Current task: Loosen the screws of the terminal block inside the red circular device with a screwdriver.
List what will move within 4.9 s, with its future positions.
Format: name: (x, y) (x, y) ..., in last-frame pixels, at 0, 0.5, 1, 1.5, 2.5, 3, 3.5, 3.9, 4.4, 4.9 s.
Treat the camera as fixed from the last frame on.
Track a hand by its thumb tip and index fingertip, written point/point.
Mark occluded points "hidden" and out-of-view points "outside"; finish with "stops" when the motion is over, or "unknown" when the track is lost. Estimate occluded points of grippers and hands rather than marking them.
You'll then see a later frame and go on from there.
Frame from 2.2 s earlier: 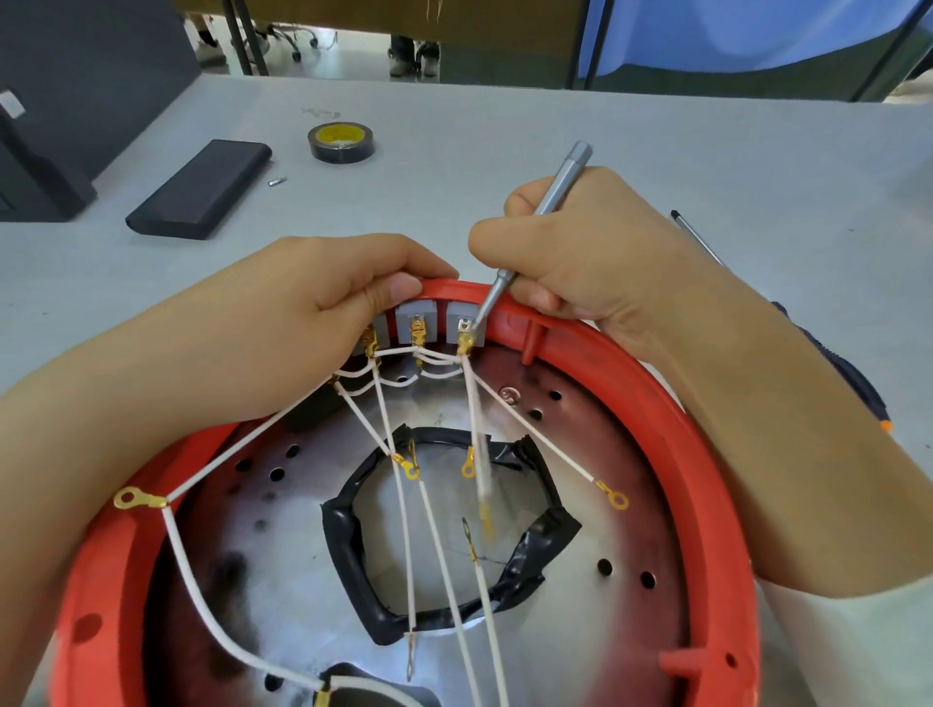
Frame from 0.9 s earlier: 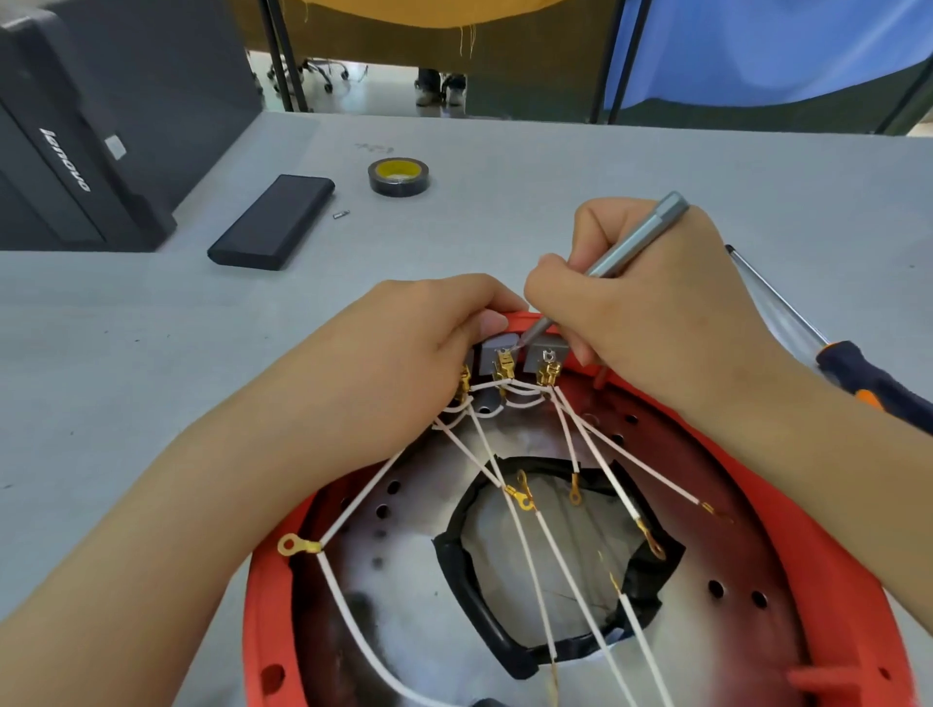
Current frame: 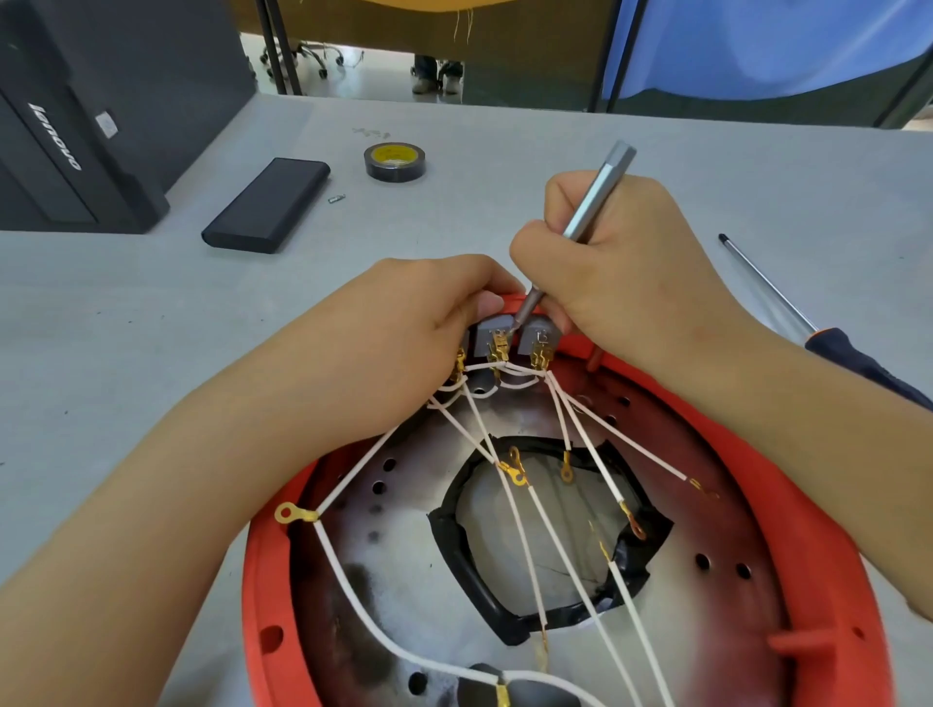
silver precision screwdriver: (579, 226) (549, 218) (532, 228) (542, 228) (547, 218) (519, 241) (517, 240) (522, 233) (524, 230) (555, 224)
left hand: (497, 280)/(535, 289) (498, 286)/(534, 299) (495, 285)/(515, 306) (494, 283)/(526, 304) (462, 280)/(503, 315) (470, 270)/(515, 294) (467, 273)/(509, 312) (469, 275)/(506, 316) (468, 272)/(508, 316) (466, 273)/(500, 304)
right hand: (520, 234)/(572, 259) (497, 223)/(539, 250) (485, 230)/(539, 247) (493, 230)/(551, 249) (482, 194)/(529, 246) (456, 234)/(508, 276) (457, 227)/(508, 274) (463, 223)/(512, 268) (467, 225)/(517, 266) (489, 210)/(541, 253)

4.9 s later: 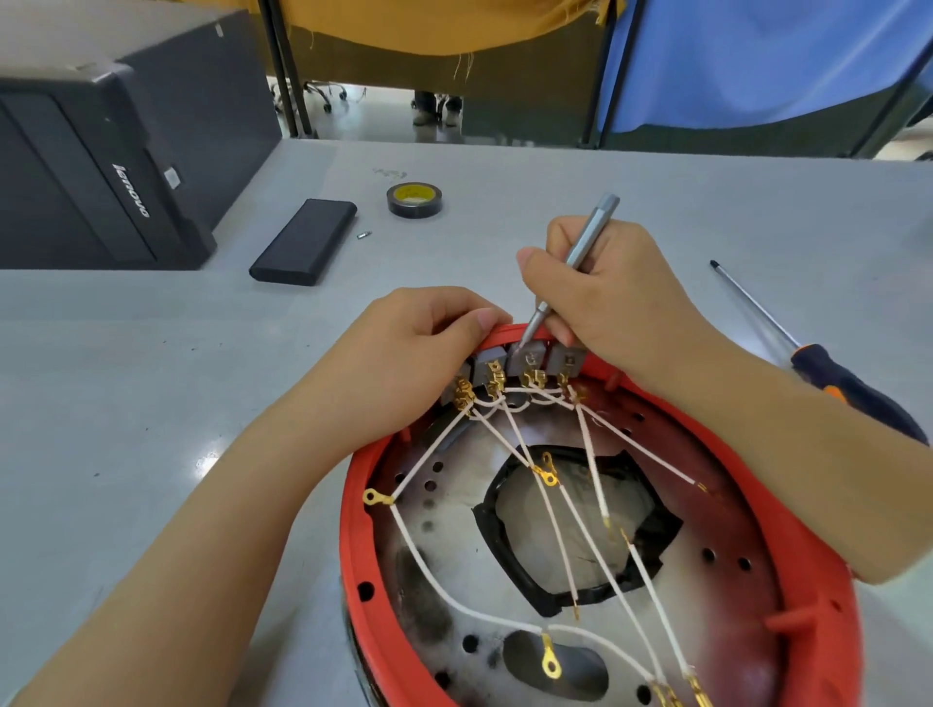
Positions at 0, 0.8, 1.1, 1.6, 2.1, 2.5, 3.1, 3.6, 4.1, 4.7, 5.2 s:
silver precision screwdriver: (571, 264) (576, 266) (591, 280) (566, 275) (581, 283) (564, 276) (579, 282) (552, 273) (564, 274) (555, 270) (545, 273)
red circular device: (590, 542) (628, 556) stops
left hand: (498, 304)/(527, 329) (516, 321)/(554, 332) (516, 324)/(552, 332) (518, 322)/(557, 333) (519, 321)/(560, 329) (518, 321)/(558, 334) (520, 322)/(561, 332) (519, 321)/(556, 329) (520, 322)/(559, 335) stops
right hand: (516, 252)/(561, 288) (507, 264)/(565, 287) (529, 277)/(582, 297) (520, 284)/(565, 296) (528, 272)/(576, 300) (521, 285)/(562, 300) (521, 272)/(567, 301) (510, 281)/(550, 301) (518, 249)/(552, 302) (510, 252)/(552, 299) (499, 260)/(539, 298)

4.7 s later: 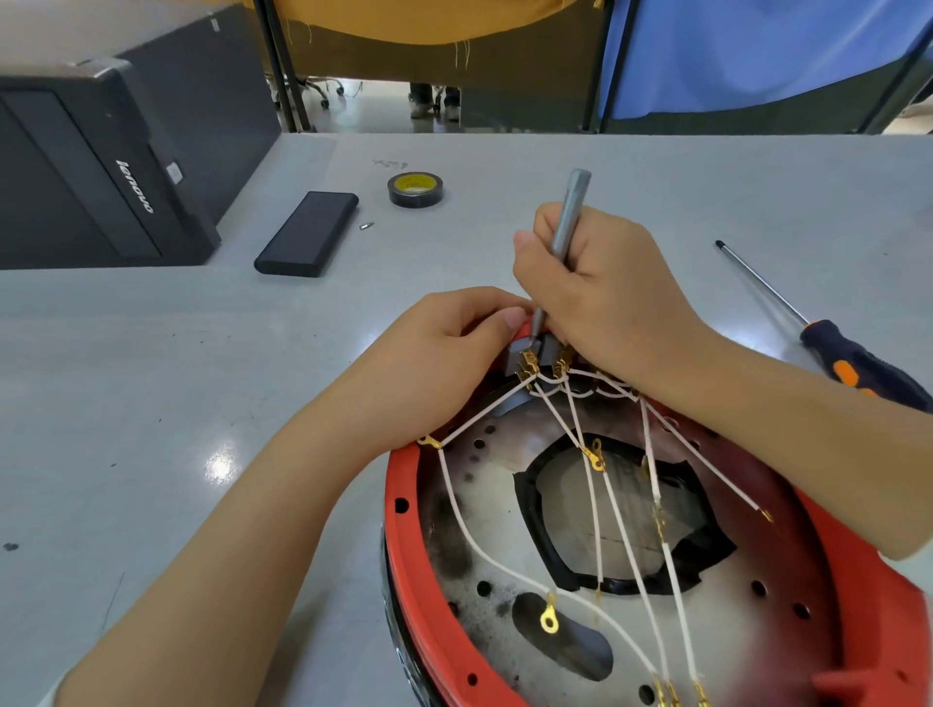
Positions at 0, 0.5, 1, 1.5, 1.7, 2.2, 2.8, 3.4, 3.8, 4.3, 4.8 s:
silver precision screwdriver: (560, 248) (550, 251) (519, 252) (551, 255) (530, 253) (547, 249) (535, 257) (548, 264) (615, 183) (646, 285) (688, 274)
red circular device: (641, 532) (641, 533) (644, 532) (643, 534) (642, 534) (642, 534) (641, 534) (641, 535) (633, 533) (627, 539) (593, 460)
left hand: (525, 303)/(567, 314) (524, 303)/(567, 317) (523, 305)/(558, 326) (524, 304)/(562, 327) (523, 301)/(567, 324) (522, 305)/(564, 319) (524, 302)/(566, 319) (521, 304)/(564, 320) (512, 289)/(547, 290) (479, 271)/(517, 265) (490, 294)/(497, 274)
right hand: (514, 231)/(558, 276) (503, 240)/(545, 276) (479, 253)/(523, 281) (501, 244)/(548, 286) (484, 246)/(536, 278) (502, 241)/(543, 276) (495, 253)/(546, 282) (504, 252)/(560, 286) (553, 153)/(536, 192) (574, 334)/(594, 303) (647, 302)/(658, 286)

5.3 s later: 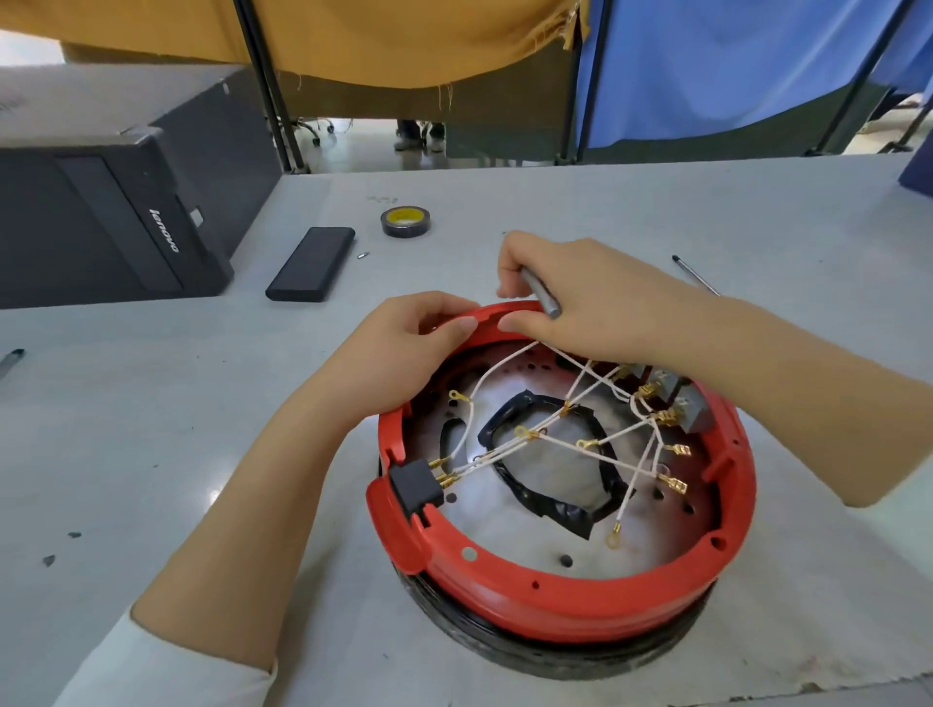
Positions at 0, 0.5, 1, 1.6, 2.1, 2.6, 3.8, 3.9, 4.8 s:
silver precision screwdriver: (535, 286) (620, 299) (568, 280) (568, 332) (576, 342) (578, 341) (578, 351) (583, 326) (559, 285)
red circular device: (563, 469) (545, 428) (556, 479) (550, 504) stops
white wire with brass terminals: (590, 372) (590, 372) (590, 372) (597, 533) (579, 533) (570, 535) stops
left hand: (473, 313)/(491, 312) (443, 291)/(455, 280) (472, 327)/(498, 306) (482, 332)/(504, 313) stops
right hand: (491, 322)/(507, 293) (611, 296)/(617, 286) (522, 326)/(544, 295) (513, 368)/(540, 346) (522, 377)/(544, 358) (522, 378)/(545, 357) (521, 388)/(556, 375) (517, 348)/(550, 348) (502, 286)/(544, 301)

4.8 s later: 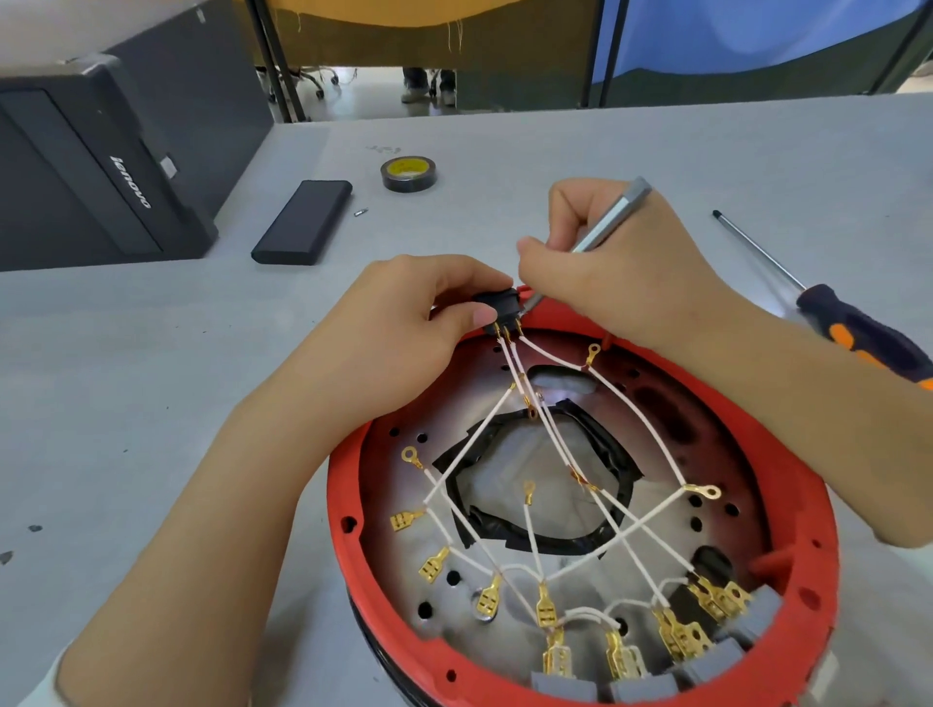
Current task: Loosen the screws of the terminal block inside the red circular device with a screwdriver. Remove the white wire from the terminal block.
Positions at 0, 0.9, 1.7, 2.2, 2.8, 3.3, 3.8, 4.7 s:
silver precision screwdriver: (589, 242) (585, 243) (562, 223) (564, 236) (546, 223) (548, 212) (525, 222) (605, 200)
right hand: (517, 244)/(570, 262) (522, 244)/(569, 262) (512, 257)/(557, 250) (509, 246)/(551, 256) (503, 256)/(544, 252) (505, 230)/(547, 244) (488, 249)/(524, 250) (509, 210)/(506, 247)

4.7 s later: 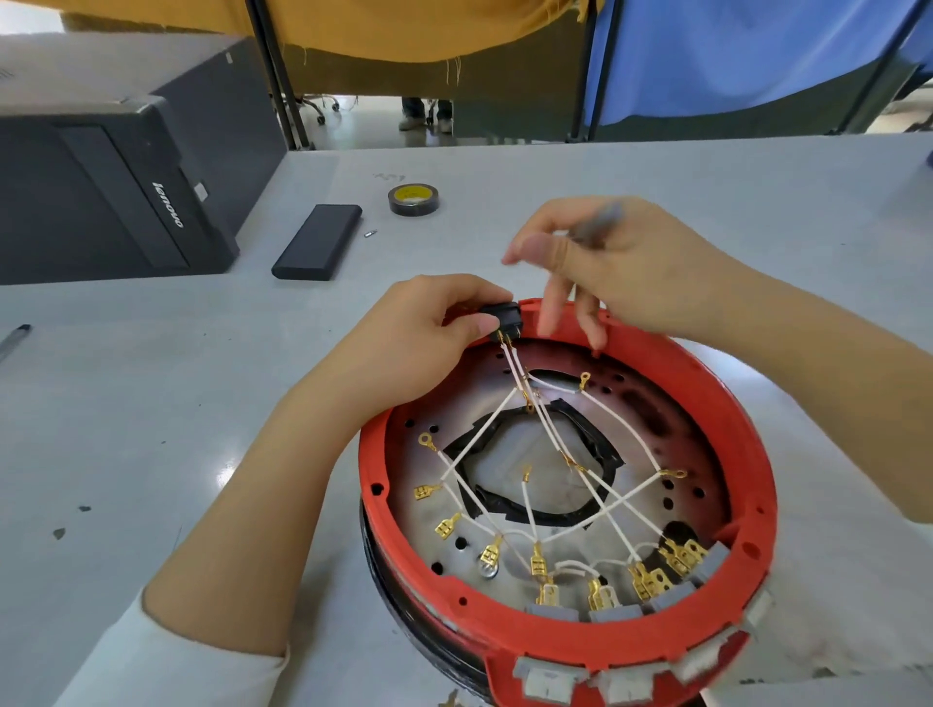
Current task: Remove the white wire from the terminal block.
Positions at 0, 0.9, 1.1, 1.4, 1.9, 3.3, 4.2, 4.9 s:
silver precision screwdriver: (586, 229) (747, 272) (797, 97) (664, 125) (668, 211) (650, 216) (606, 264) (551, 258)
red circular device: (566, 485) (561, 480) (562, 481) (567, 469) (567, 478) (551, 431) (553, 456) (550, 454)
white wire with brass terminals: (586, 522) (575, 361) (595, 194) (546, 190) (543, 198) (513, 234) stops
left hand: (491, 314)/(518, 296) (495, 315)/(515, 298) (494, 315)/(519, 295) (492, 315)/(520, 296) (495, 352)/(535, 321) (439, 295)/(480, 272) (449, 300)/(440, 219) (463, 298)/(483, 252)
right hand: (508, 236)/(506, 266) (642, 372)/(728, 303) (658, 187)/(756, 133) (586, 182)/(643, 147) (581, 216)/(644, 216) (574, 253)/(625, 238) (543, 307)/(583, 272) (504, 292)/(533, 270)

